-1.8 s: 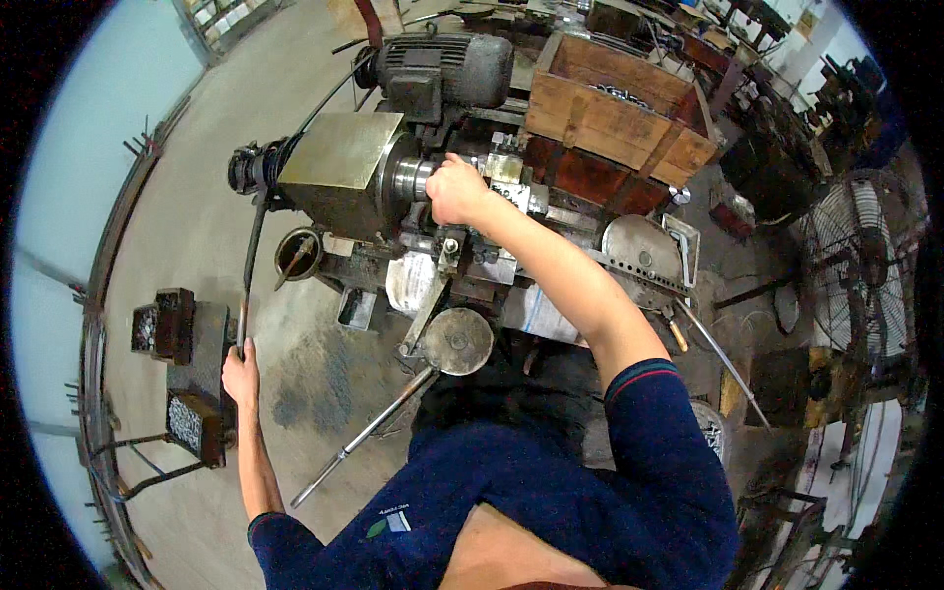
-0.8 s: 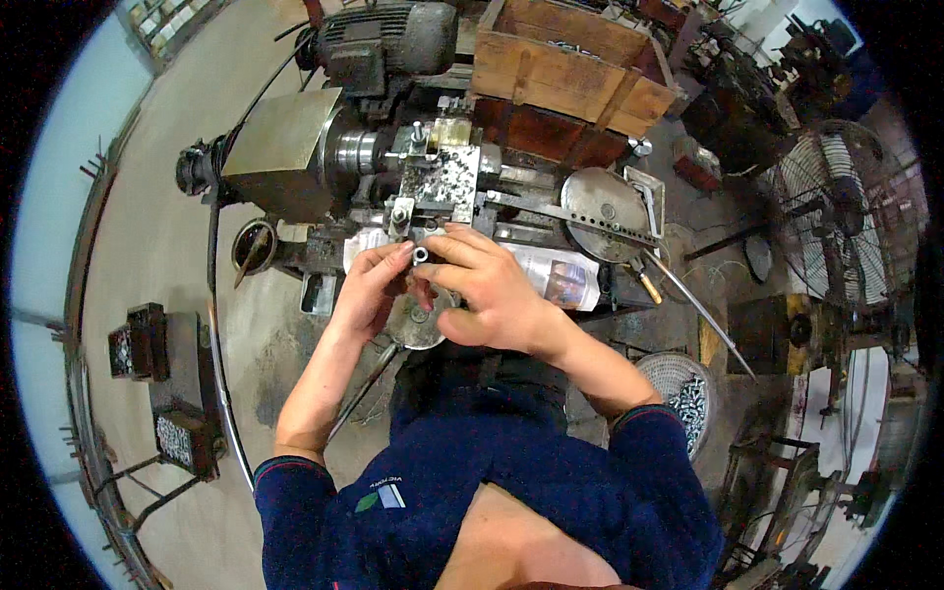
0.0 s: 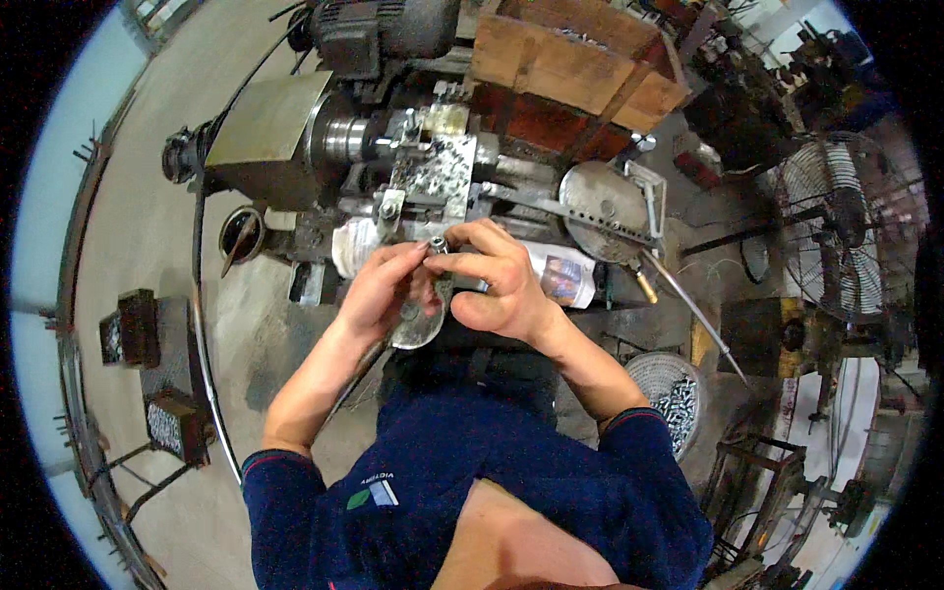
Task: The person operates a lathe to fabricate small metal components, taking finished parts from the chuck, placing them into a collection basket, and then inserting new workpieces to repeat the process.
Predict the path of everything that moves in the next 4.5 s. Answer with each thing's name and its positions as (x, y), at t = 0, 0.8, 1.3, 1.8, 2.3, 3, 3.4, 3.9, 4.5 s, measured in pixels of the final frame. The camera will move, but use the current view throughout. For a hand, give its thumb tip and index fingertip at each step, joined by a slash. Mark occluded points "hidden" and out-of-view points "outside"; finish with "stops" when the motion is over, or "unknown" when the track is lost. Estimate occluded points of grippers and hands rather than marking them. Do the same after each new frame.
long curved metal lever: (196, 314) (185, 275) (187, 267) (186, 277) (208, 304) (208, 304) (208, 304) (197, 327) (162, 308)
small metal bushing: (438, 245) (667, 230) hidden hidden hidden hidden hidden hidden hidden
small metal bushing: hidden hidden hidden hidden (483, 277) (439, 251) (391, 141) hidden hidden
left hand: (412, 246)/(428, 270) (183, 308)/(180, 307) (196, 296)/(197, 299) (192, 301)/(192, 302) (403, 260)/(395, 245) (424, 260)/(421, 265) (243, 260)/(239, 244) (222, 350)/(212, 350) (164, 339)/(157, 334)
right hand: (460, 299)/(441, 261) (656, 242)/(663, 223) (636, 397)/(640, 398) (635, 392)/(642, 396) (506, 340)/(501, 296) (446, 309)/(422, 274) (402, 184)/(396, 166) (385, 165)/(387, 153) (388, 164)/(391, 150)

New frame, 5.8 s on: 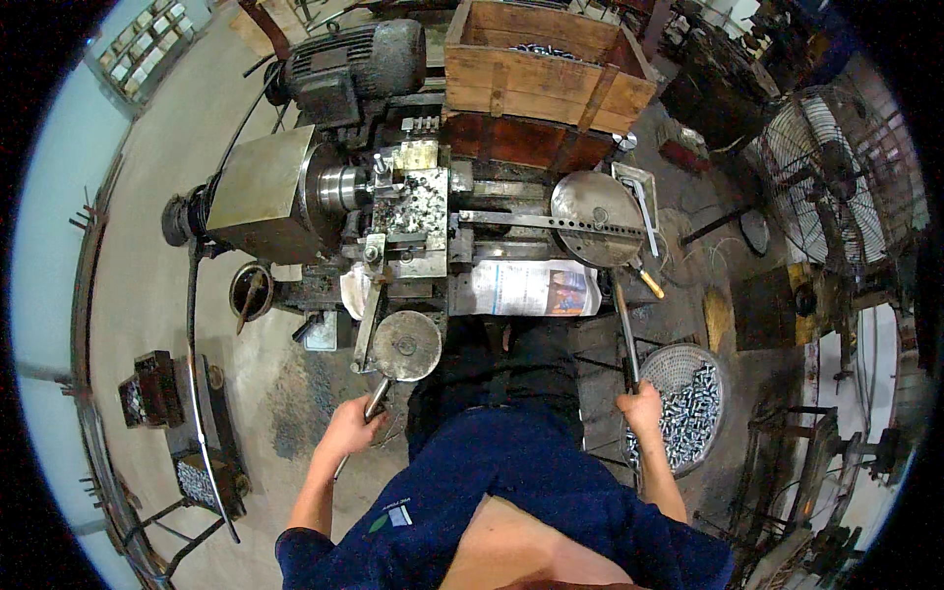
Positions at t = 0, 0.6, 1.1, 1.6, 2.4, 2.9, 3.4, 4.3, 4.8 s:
long curved metal lever: (190, 361) (190, 361) (190, 361) (190, 361) (215, 354) (214, 350) (197, 357) (202, 337) (214, 402)
straight steel lever on small disc: (363, 422) (350, 444) stops
long steel lever on large disc: (630, 347) (658, 330) (705, 303) stops
small metal bushing: (367, 187) (367, 187) (367, 187) (367, 187) (442, 92) (503, 32) (689, 320) hidden hidden
small metal bushing: hidden hidden hidden hidden hidden hidden hidden (649, 367) (443, 281)
left hand: (384, 420)/(377, 411) (374, 420)/(373, 408) (313, 327)/(299, 332) (313, 333)/(303, 334) (234, 371)/(223, 386) (234, 365)/(236, 370) (216, 371)/(219, 377) (220, 373)/(207, 359) (415, 289)/(447, 301)
right hand: (627, 397)/(638, 394) (665, 366)/(675, 366) (654, 328)/(676, 299) (613, 280)/(613, 253) (365, 218)/(365, 207) (493, 83)/(490, 44) (684, 336)/(688, 328) (644, 380)/(649, 372) (470, 343)/(436, 316)

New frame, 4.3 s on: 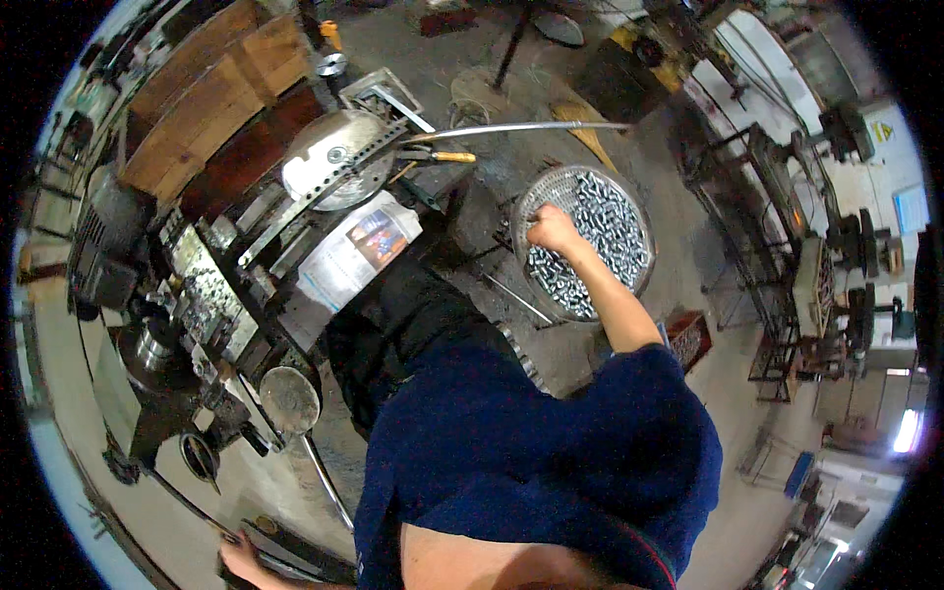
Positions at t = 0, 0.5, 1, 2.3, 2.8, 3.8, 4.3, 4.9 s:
long curved metal lever: (204, 518) (231, 560) (231, 560) (216, 565) (195, 551) stops
long steel lever on large disc: (519, 127) (519, 127) (519, 127) (519, 127) (519, 127) (458, 242) (510, 153) (523, 119)
short black switch handle: hidden hidden hidden hidden (259, 439) (240, 445) (240, 445) (263, 445)
small metal bushing: (533, 218) (251, 353) (236, 364) hidden (158, 334) stops
left hand: (236, 528)/(222, 528) (228, 374)/(257, 357) (220, 377)/(245, 388) (253, 574)/(248, 574) (271, 442)/(259, 442) (348, 462)/(344, 455) (306, 461)/(303, 450) (274, 431)/(276, 442)
right hand: (529, 236)/(530, 225) (293, 375)/(250, 382) (266, 389)/(244, 388) (184, 324)/(181, 315) (322, 197)/(300, 182) (515, 285)/(526, 271) (550, 161)/(561, 149) (495, 209)/(492, 188)

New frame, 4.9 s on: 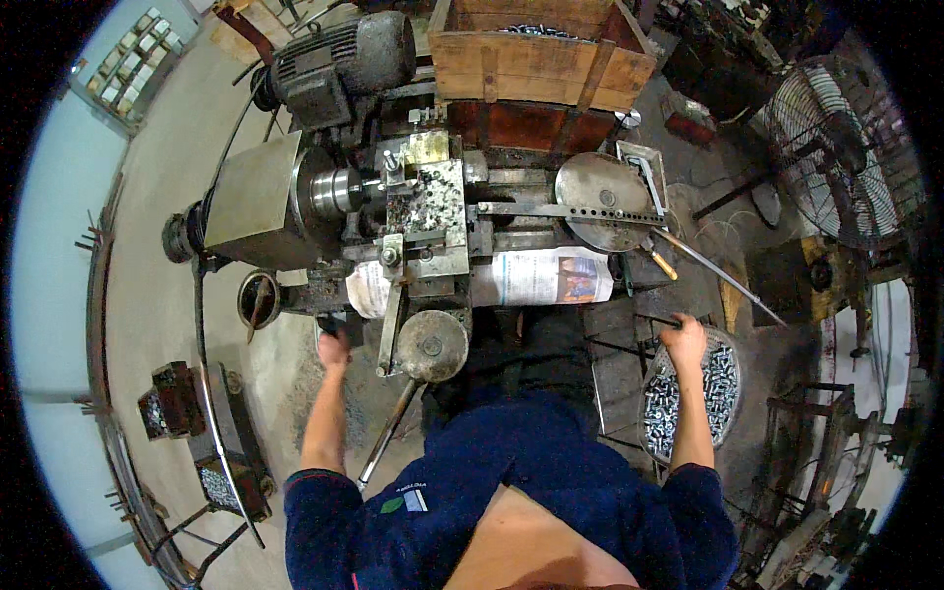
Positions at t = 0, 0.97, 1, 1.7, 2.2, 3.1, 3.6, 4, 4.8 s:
long curved metal lever: (202, 369) (220, 355) (225, 357) (235, 343) (233, 331) (238, 330) (225, 329) (242, 388) (242, 388)
small metal bushing: (364, 189) hidden hidden (549, 9) hidden hidden hidden hidden hidden
small metal bushing: hidden hidden hidden hidden hidden hidden hidden (507, 294) (427, 234)
left hand: (346, 324)/(337, 332) (232, 374)/(228, 387) (240, 377)/(234, 389) (260, 359)/(261, 362) (243, 359)/(246, 360) (248, 360)/(254, 363) (243, 363)/(232, 357) (444, 288)/(453, 291) (388, 291)/(390, 274)
right hand: (672, 333)/(681, 316) (392, 203)/(389, 194) (391, 205)/(388, 197) (544, 58)/(540, 22) (717, 356)/(723, 343) (670, 381)/(677, 379) (676, 370)/(684, 366) (551, 363)/(530, 322) (436, 291)/(411, 268)

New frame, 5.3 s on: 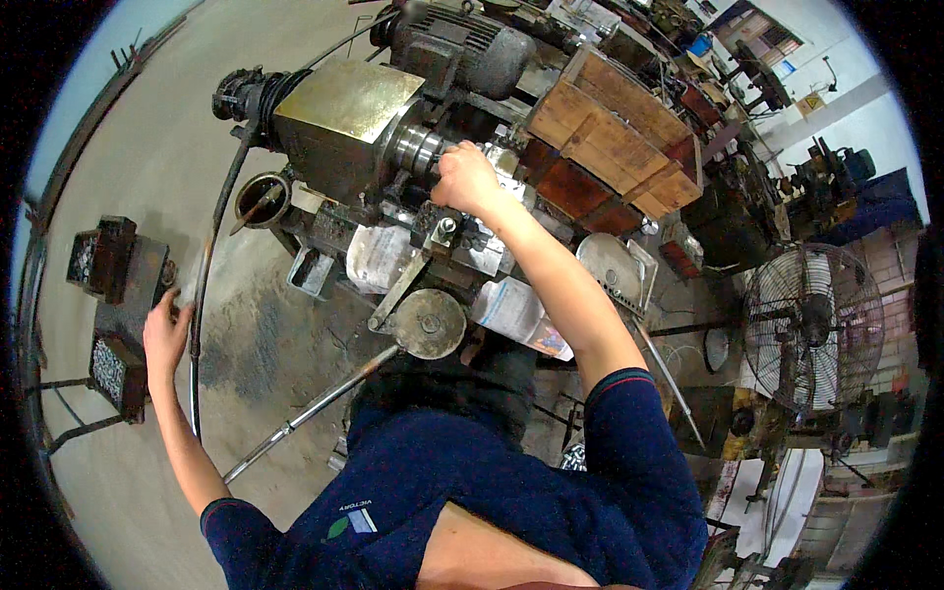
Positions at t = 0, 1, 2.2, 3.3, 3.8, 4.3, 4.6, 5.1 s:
long curved metal lever: (199, 288) (166, 229) (173, 240) (173, 240) (173, 240) (187, 244) (208, 249) (202, 231)
straight steel lever on small disc: (310, 412) (310, 412) (343, 382) (330, 396) stops
long steel lever on large disc: (670, 381) (670, 381) (598, 399) (671, 385) stops
short black switch handle: hidden hidden (316, 264) (301, 257) (295, 272) hidden hidden hidden
lathe tool carriage: (484, 229) (484, 229) (500, 208) (488, 210) stops
small metal bushing: hidden hidden (416, 160) (416, 160) (416, 160) (492, 140) (542, 131) (625, 122)
left hand: (190, 304)/(179, 287) (162, 258)/(153, 248) (348, 389)/(347, 376) (300, 270)/(286, 268) (297, 276)/(287, 266) (191, 268)/(173, 276) (213, 291)/(197, 293) (211, 261)/(206, 266)
right hand: (444, 192)/(451, 180) (451, 193)/(451, 174) (578, 445)/(590, 444) (611, 402)/(631, 388) (581, 294)/(588, 265) (434, 186)/(435, 180) (438, 184)/(444, 176) (634, 194)/(652, 167)

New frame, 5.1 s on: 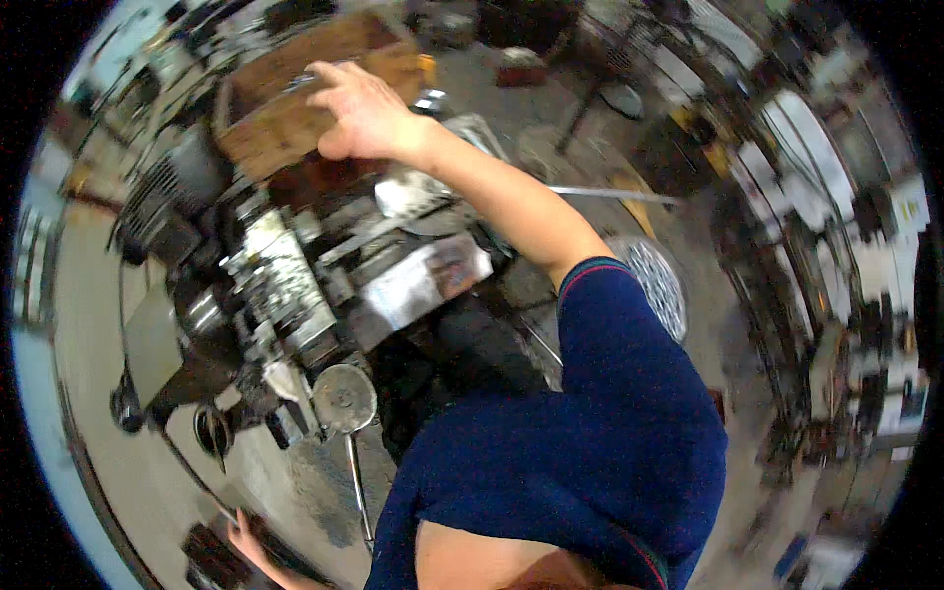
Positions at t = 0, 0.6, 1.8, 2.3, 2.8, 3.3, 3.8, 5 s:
long curved metal lever: (209, 494) (192, 487) (224, 516) (224, 516) (224, 516) (230, 512) hidden (197, 507)
lathe tool carriage: (283, 280) (283, 280) (283, 280) (283, 280) (283, 280) (283, 280) hidden (305, 272)
small metal bushing: hidden hidden (315, 353) (289, 377) hidden hidden hidden hidden
left hand: (234, 500)/(237, 504) (223, 505)/(224, 510) (318, 359)/(309, 330) (296, 399)/(274, 354) (250, 530)/(232, 524) (267, 525)/(252, 527) (220, 537)/(208, 532) (321, 467)/(308, 457)
right hand: (342, 136)/(331, 97) (608, 302)/(613, 298) (368, 391)/(328, 374) (342, 396)/(312, 395) (256, 301)/(252, 290) (251, 301)/(250, 289) (184, 394)/(182, 388) (615, 217)/(621, 201)

